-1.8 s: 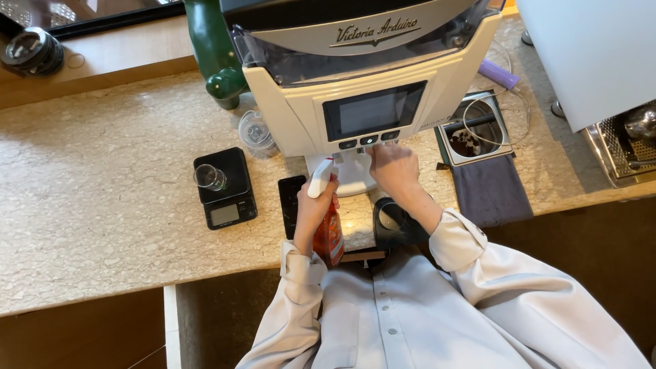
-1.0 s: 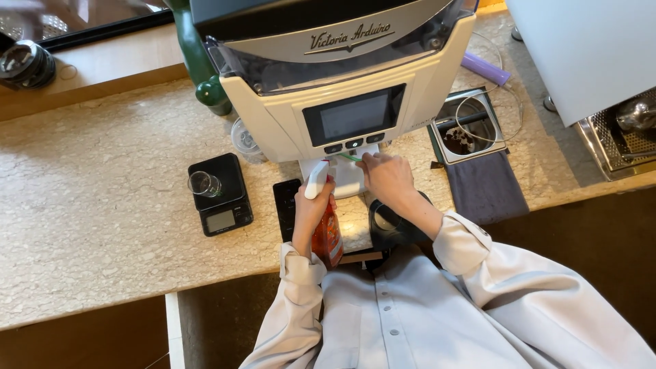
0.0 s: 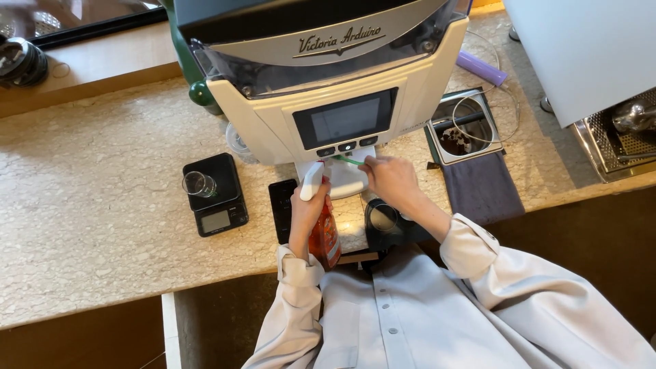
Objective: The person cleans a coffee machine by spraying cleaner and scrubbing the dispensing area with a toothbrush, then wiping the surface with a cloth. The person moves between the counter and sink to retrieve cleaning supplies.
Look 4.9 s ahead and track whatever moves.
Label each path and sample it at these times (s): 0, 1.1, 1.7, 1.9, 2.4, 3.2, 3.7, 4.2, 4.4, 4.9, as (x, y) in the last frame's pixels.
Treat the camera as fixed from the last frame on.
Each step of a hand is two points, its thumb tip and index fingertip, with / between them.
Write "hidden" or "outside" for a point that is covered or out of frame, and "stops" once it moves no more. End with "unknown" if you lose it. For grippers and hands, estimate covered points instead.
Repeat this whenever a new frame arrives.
orange spray bottle with white trigger head: (323, 220) (335, 214) (332, 217) (331, 216) (326, 220) stops
green toothbrush: (357, 163) (388, 158) (377, 152) (375, 157) (369, 154) (368, 156) (369, 153) (370, 151) (372, 150) (375, 150)
left hand: (329, 187)/(331, 188) (347, 179)/(345, 179) (338, 183)/(338, 180) (338, 183)/(337, 180) (333, 187)/(333, 185) (336, 186)/(335, 182) (330, 188)/(329, 187) stops
right hand: (363, 167)/(368, 169) (394, 163)/(399, 171) (381, 153)/(385, 153) (383, 161)/(387, 160) (380, 157)/(382, 154) (378, 158)/(383, 157) (382, 153)/(385, 152) (381, 152)/(383, 150) (380, 153)/(382, 150) (382, 155)/(384, 157)

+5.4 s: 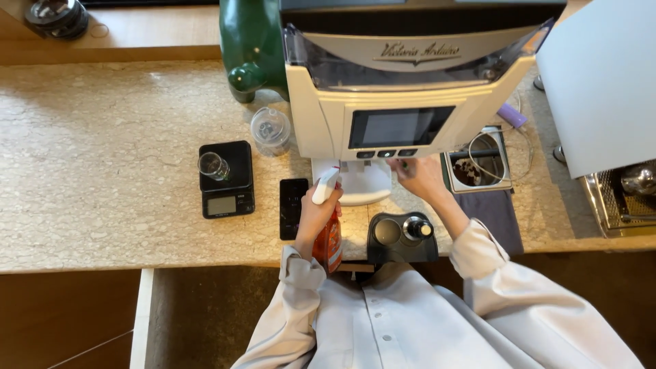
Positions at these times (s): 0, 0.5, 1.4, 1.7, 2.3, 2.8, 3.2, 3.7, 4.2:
green toothbrush: (396, 164) (394, 163) (396, 162) (393, 161) (390, 159) (380, 160) (386, 157) (390, 170) (384, 167)
left hand: (341, 192)/(341, 191) (345, 192)/(345, 190) (350, 193)/(350, 189) (348, 192)/(348, 189) (356, 192)/(354, 190) (359, 195)/(351, 193) (353, 196)/(351, 196) (351, 198)/(351, 196) (347, 200)/(348, 196)
right hand: (393, 164)/(397, 168) (396, 167)/(399, 169) (399, 167)/(403, 165) (396, 165)/(401, 164) (394, 163)/(397, 162) (381, 157)/(384, 157) (388, 160)/(391, 158) (402, 178)/(405, 178) (395, 172)/(397, 169)

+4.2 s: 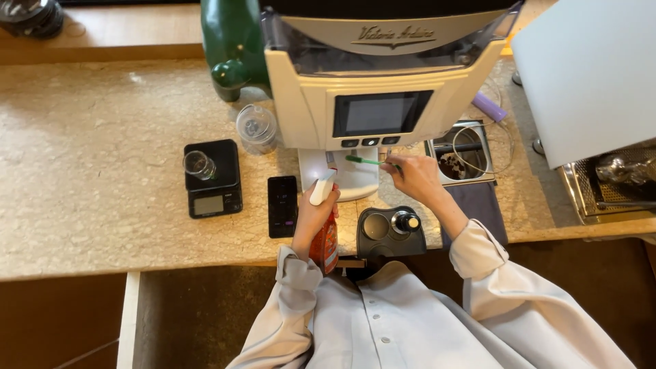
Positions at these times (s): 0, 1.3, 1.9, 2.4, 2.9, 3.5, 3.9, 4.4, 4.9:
orange spray bottle with white trigger head: (326, 225) (326, 231) (335, 229) (335, 230) (336, 231) (337, 233) (338, 234) (332, 239) (312, 241)
green toothbrush: (373, 162) (391, 177) hidden hidden (449, 106) (426, 144) (388, 167) (377, 163) (364, 165)
left hand: (338, 195)/(338, 192) (338, 200)/(339, 196) (348, 198)/(349, 195) (345, 199)/(347, 196) (344, 199)/(345, 195) (345, 200)/(346, 196) (347, 203)/(347, 201) (340, 208)/(339, 203) (327, 213)/(327, 207)
right hand: (384, 166)/(386, 164) (399, 183)/(405, 191) unknown

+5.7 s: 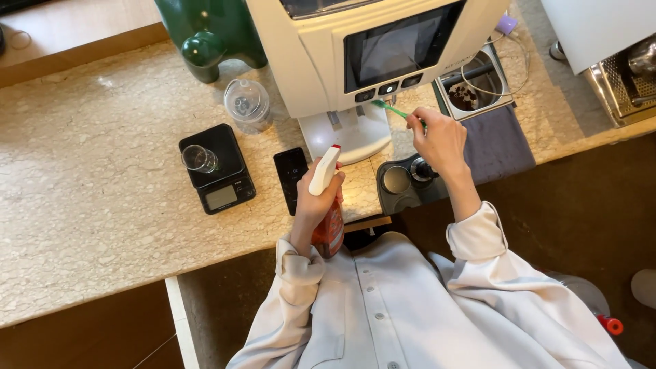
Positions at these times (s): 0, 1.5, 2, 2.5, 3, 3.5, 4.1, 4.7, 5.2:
orange spray bottle with white trigger head: (329, 205) (329, 200) (329, 200) (319, 204) (317, 212) (304, 219) stops
green toothbrush: (400, 113) (349, 111) (352, 107) (381, 104) (364, 128) (329, 127) (326, 124) (327, 121) (325, 128)
left hand: (342, 177)/(342, 170) (342, 165)/(341, 160) (342, 165)/(341, 160) (331, 168)/(331, 163) (329, 178)/(330, 172) (313, 187)/(313, 180) (309, 190)/(309, 183) stops
right hand: (408, 116)/(412, 124) (363, 115)/(365, 125) (365, 112)/(366, 121) (388, 107)/(395, 118) (372, 137)/(378, 148) (337, 136)/(340, 132) (334, 132)/(338, 136) (337, 135)/(338, 146) (333, 137)/(332, 152)

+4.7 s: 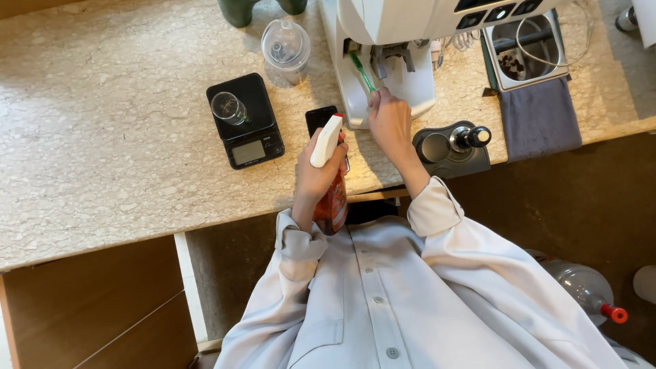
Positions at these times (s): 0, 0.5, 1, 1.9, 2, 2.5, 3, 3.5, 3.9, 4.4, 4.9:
orange spray bottle with white trigger head: (332, 181) (337, 180) (333, 183) (338, 188) (342, 191) (450, 213) (644, 244) outside outside outside outside
green toothbrush: (366, 80) (364, 87) (358, 82) (380, 101) (399, 119) (528, 221) outside outside outside outside outside
left hand: (343, 149)/(344, 143) (349, 149)/(350, 142) (345, 150)/(346, 143) (353, 156)/(354, 149) (359, 160)/(360, 152) (479, 205)/(493, 194) outside outside outside outside outside
right hand: (376, 95)/(375, 109) (371, 98)/(368, 114) (366, 94)/(361, 111) (388, 117)/(389, 127) (404, 134)/(403, 148) (529, 222)/(508, 234) outside/(649, 301) outside outside outside outside

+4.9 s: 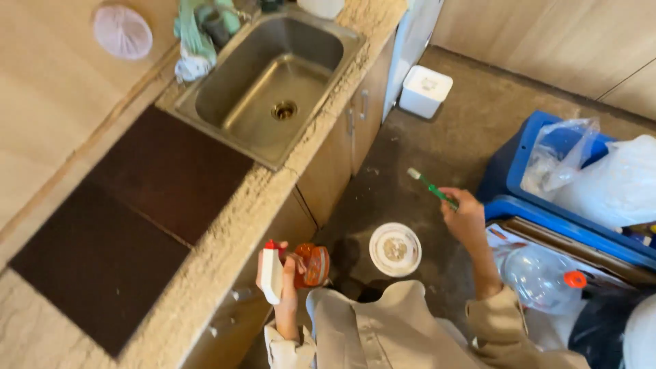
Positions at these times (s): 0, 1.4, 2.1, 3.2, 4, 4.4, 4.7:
orange spray bottle with white trigger head: (295, 269) (395, 3) outside outside (490, 57) (471, 144) (466, 223)
green toothbrush: (435, 191) outside hidden hidden hidden hidden hidden
brown cloth: hidden outside outside outside (654, 68) outside outside
left hand: (289, 257)/(286, 245) outside outside outside outside/(653, 105) outside outside
right hand: (445, 205)/(440, 191) outside outside outside (497, 64)/(493, 76) (471, 150)/(466, 159) (466, 233)/(462, 245)

